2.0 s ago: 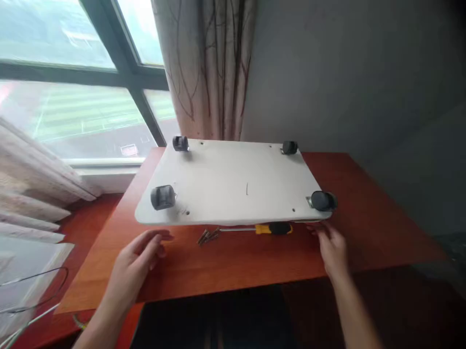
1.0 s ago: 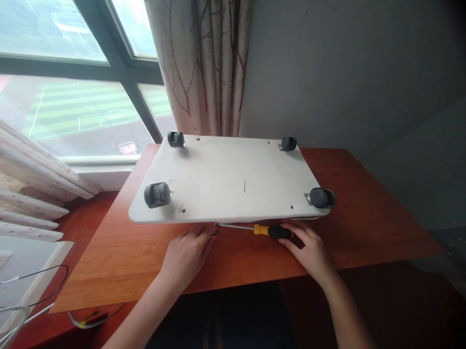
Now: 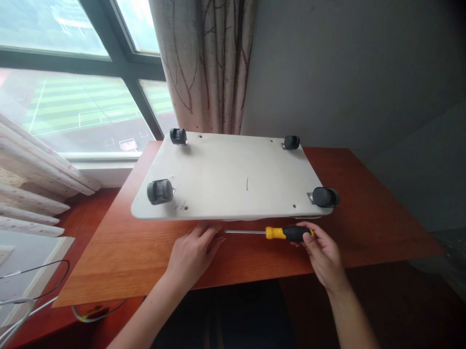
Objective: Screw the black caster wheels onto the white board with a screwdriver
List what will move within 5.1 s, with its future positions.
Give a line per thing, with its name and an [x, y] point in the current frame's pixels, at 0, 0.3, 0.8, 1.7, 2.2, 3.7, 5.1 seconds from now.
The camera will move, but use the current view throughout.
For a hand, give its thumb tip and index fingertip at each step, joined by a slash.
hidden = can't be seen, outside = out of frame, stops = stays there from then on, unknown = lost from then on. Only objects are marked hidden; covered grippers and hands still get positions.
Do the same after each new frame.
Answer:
yellow and black screwdriver: [271, 233] [273, 233] [279, 235] [329, 227] [351, 161] [336, 174] [332, 175]
small metal screw: hidden hidden [227, 236] [267, 237] [302, 199] [300, 209] [296, 209]
left hand: [219, 236]/[218, 230] [221, 233]/[223, 231] [226, 236]/[227, 234] [266, 235]/[267, 235] [303, 201]/[304, 200] [247, 247]/[256, 227] [244, 248]/[254, 237]
right hand: [305, 234]/[298, 225] [308, 234]/[301, 226] [316, 236]/[309, 227] [377, 218]/[371, 204] [372, 133]/[378, 104] [345, 152]/[352, 141] [336, 154]/[350, 140]

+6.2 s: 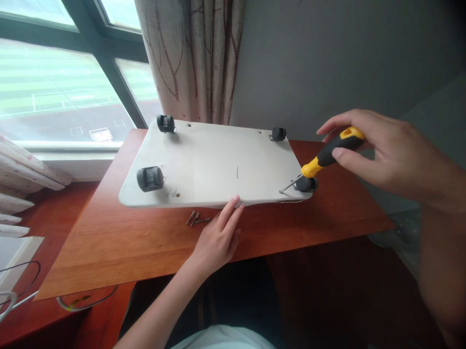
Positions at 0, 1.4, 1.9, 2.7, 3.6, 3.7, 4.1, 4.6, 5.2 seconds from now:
yellow and black screwdriver: [313, 167] [311, 166] [311, 165] [315, 169] [303, 186] [302, 188] [297, 197] [300, 197] [297, 201]
small metal screw: [203, 221] [203, 221] [203, 221] hidden [228, 227] [230, 227] [233, 228] [238, 235] [241, 228]
left hand: [235, 230]/[243, 205] [234, 230]/[243, 207] [234, 230]/[243, 208] [199, 226]/[204, 220] [223, 230]/[225, 227] [224, 230]/[224, 229] [228, 232]/[228, 231] [230, 239]/[235, 238] [236, 231]/[247, 223]
right hand: [329, 152]/[320, 136] [323, 154]/[312, 127] [316, 143]/[330, 131] [338, 151]/[317, 139] unknown

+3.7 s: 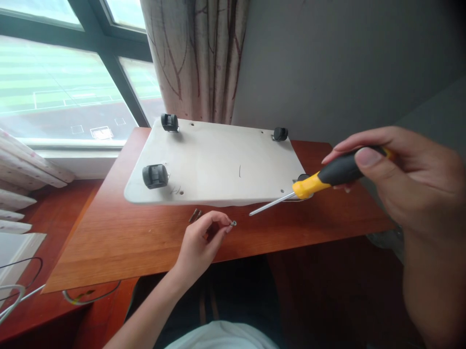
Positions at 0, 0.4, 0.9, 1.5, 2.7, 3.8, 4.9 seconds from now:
yellow and black screwdriver: [305, 186] [299, 195] [303, 195] [300, 199] [292, 84] [279, 97] [281, 97]
small metal screw: [233, 224] [236, 225] [241, 232] [244, 225] [266, 129] [264, 129] [262, 131]
left hand: [227, 227]/[227, 227] [231, 229]/[231, 228] [233, 235]/[238, 234] [239, 228]/[250, 221] [267, 126]/[265, 125] [255, 150]/[253, 143] [233, 214]/[245, 200]

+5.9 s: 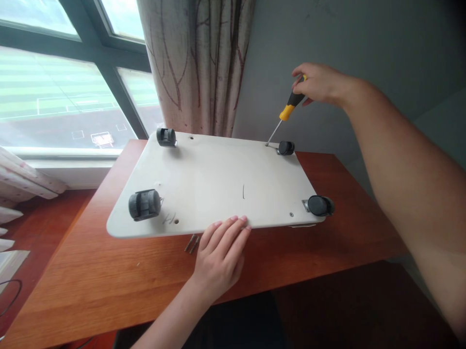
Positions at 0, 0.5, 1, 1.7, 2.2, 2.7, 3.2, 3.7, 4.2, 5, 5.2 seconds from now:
right hand: [290, 92]/[288, 80] [285, 96]/[282, 81] [286, 96]/[284, 86] [285, 94]/[291, 88] [284, 94]/[289, 87] [287, 99]/[290, 91] [289, 99]/[287, 87] [287, 97]/[286, 88] [286, 97]/[287, 89] [282, 98]/[291, 88] [289, 99]/[291, 88]

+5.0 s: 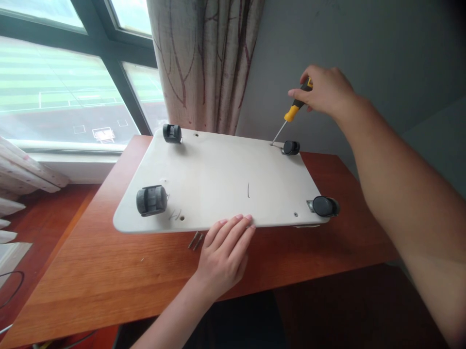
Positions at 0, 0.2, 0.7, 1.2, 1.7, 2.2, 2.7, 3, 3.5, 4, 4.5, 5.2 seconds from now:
yellow and black screwdriver: [292, 112] [294, 112] [294, 114] [290, 114] [288, 114] [297, 102] [299, 220] [279, 248] [265, 261] [267, 263] [273, 255] [264, 254]
small metal screw: [193, 239] [193, 239] [193, 239] [193, 239] [193, 239] [193, 239] [193, 239] hidden hidden hidden [178, 229] [180, 221]
left hand: [241, 244]/[256, 228] [241, 245]/[257, 228] [241, 245]/[256, 228] [241, 245]/[255, 229] [240, 245]/[256, 228] [241, 246]/[256, 229] [205, 272]/[220, 255] [201, 250]/[201, 242] [202, 246]/[201, 243] [202, 246]/[204, 247] [176, 239]/[177, 229] [173, 225]/[171, 218]
right hand: [291, 96]/[299, 87] [297, 98]/[300, 86] [300, 98]/[298, 87] [292, 98]/[294, 83] [308, 77]/[307, 92] [307, 79]/[318, 70] [341, 193]/[339, 175] [306, 229]/[307, 210] [278, 247]/[283, 222] [282, 247]/[287, 223] [293, 236]/[297, 213] [283, 235]/[289, 204]

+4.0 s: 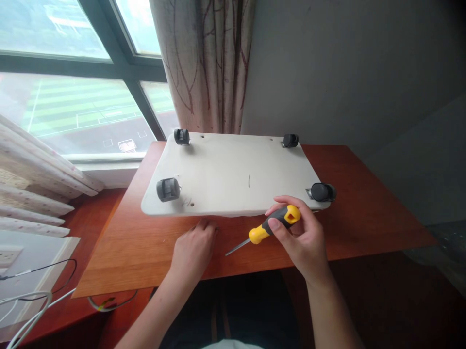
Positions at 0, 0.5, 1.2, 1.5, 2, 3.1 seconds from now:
yellow and black screwdriver: [258, 235] [261, 226] [250, 221] [224, 185] [195, 171] [169, 164]
left hand: [211, 230]/[213, 232] [186, 217]/[187, 211] [184, 208]/[182, 203] [176, 202]/[177, 191] [186, 188]/[187, 175] [183, 169]/[162, 150]
right hand: [271, 222]/[276, 203] [277, 210]/[282, 192] [263, 204]/[270, 183] [227, 165]/[242, 137] [170, 144]/[187, 120] [200, 158]/[206, 132]

